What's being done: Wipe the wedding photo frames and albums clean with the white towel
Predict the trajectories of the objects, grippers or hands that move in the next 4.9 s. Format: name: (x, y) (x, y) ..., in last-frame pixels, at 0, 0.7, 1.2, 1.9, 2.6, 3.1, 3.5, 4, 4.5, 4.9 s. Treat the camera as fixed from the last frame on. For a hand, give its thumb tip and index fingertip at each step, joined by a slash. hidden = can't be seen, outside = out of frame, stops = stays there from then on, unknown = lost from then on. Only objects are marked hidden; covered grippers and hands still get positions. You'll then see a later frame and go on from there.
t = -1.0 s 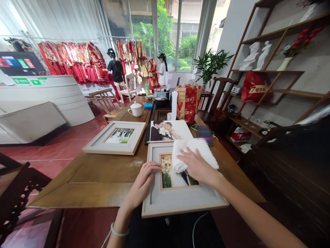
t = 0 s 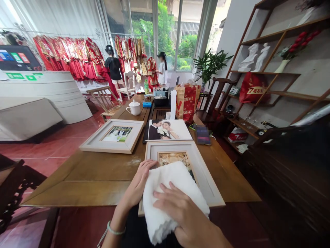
white towel: (173, 198) (194, 142) (196, 200) (179, 167) (190, 150) (210, 172) (181, 175) (200, 153) (180, 196) (181, 172)
right hand: (182, 227)/(151, 207) (197, 151)/(184, 141) (217, 222)/(179, 210) (191, 182)/(167, 174) (194, 164)/(175, 153) (222, 183)/(195, 174) (192, 193)/(164, 179) (207, 166)/(186, 154) (203, 208)/(168, 207) (193, 193)/(166, 179)

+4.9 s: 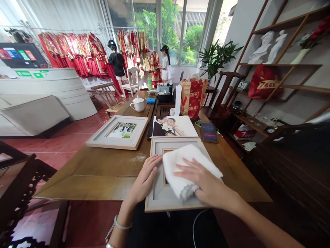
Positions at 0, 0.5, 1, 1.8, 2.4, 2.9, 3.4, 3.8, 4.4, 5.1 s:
white towel: (189, 170) (170, 208) (200, 152) (199, 146) (179, 187) (201, 143) (186, 160) (200, 146) (228, 208) (192, 180)
left hand: (157, 168)/(164, 158) (156, 167)/(163, 157) (158, 172)/(165, 159) (156, 171)/(165, 160) (155, 166)/(160, 154) (158, 172)/(166, 161) (157, 172)/(166, 165) stops
right hand: (202, 193)/(173, 177) (179, 242)/(155, 237) (203, 162)/(187, 153) (198, 155)/(183, 147) (192, 206)/(162, 191) (205, 155)/(191, 143) (197, 173)/(171, 166) (211, 158)/(193, 147) (258, 226)/(214, 205) (201, 201)/(173, 175)

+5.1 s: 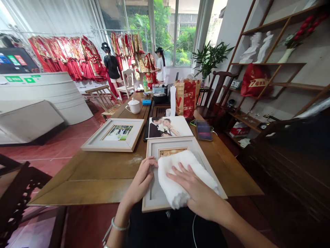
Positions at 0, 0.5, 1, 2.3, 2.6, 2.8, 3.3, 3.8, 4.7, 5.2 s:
white towel: (185, 178) (221, 185) (176, 189) (193, 181) (223, 180) (214, 167) (224, 203) (209, 170) (197, 139) (192, 161)
right hand: (193, 197)/(166, 174) (233, 209)/(203, 182) (187, 209)/(159, 188) (211, 200)/(179, 185) (240, 199)/(208, 177) (217, 186)/(195, 167) (241, 224)/(210, 204) (218, 187)/(193, 175) (198, 146)/(185, 140) (204, 170)/(185, 165)

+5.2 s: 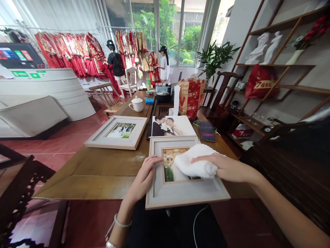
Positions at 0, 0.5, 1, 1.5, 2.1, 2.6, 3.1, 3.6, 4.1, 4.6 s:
white towel: (199, 161) (185, 148) (181, 142) (173, 147) (181, 163) (196, 156) (211, 171) (181, 169) (203, 147) (179, 155)
left hand: (154, 167)/(164, 161) (154, 167)/(163, 160) (153, 166)/(163, 161) (153, 167)/(163, 164) (156, 165)/(160, 153) (158, 166)/(162, 154) (158, 168)/(165, 160) (156, 166)/(159, 151) (156, 168)/(164, 155) (156, 168)/(160, 152)
right hand: (210, 170)/(191, 165) (191, 160)/(174, 152) (185, 151)/(168, 144) (179, 156)/(162, 154) (187, 181)/(164, 169) (199, 172)/(180, 162) (223, 183)/(197, 180) (191, 186)/(165, 176) (207, 158)/(189, 150) (183, 170)/(164, 161)

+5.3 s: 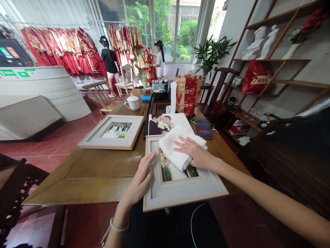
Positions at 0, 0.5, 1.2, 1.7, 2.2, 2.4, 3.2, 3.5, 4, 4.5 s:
white towel: (181, 147) (187, 170) (215, 206) (196, 136) (225, 200) (195, 143) (196, 145) (179, 157) (189, 179) (185, 183)
right hand: (194, 158)/(174, 150) (208, 175)/(183, 179) (237, 212)/(216, 229) (204, 148)/(189, 138) (243, 205)/(218, 201) (207, 152)/(191, 144) (210, 152)/(190, 146) (192, 171)/(168, 164) (204, 198)/(176, 186) (194, 198)/(170, 192)

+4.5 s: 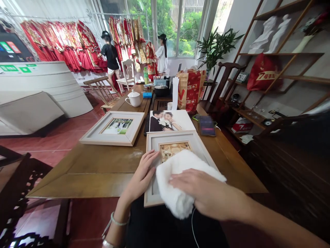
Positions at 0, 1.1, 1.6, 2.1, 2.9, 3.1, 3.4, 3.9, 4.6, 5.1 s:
white towel: (186, 181) (198, 139) (172, 138) (203, 160) (187, 179) (175, 191) (189, 190) (199, 137) (214, 150) (211, 201)
left hand: (156, 167)/(161, 153) (152, 169)/(162, 157) (152, 170)/(162, 158) (152, 168)/(161, 157) (153, 163)/(162, 156) (149, 161)/(161, 156) (155, 166)/(163, 157) (154, 169)/(164, 159) stops
right hand: (195, 196)/(170, 190) (197, 146)/(185, 145) (175, 150)/(159, 141) (217, 159)/(197, 153) (206, 195)/(176, 185) (178, 209)/(158, 197) (197, 206)/(175, 199) (199, 148)/(185, 139) (225, 167)/(205, 154) (236, 220)/(198, 204)

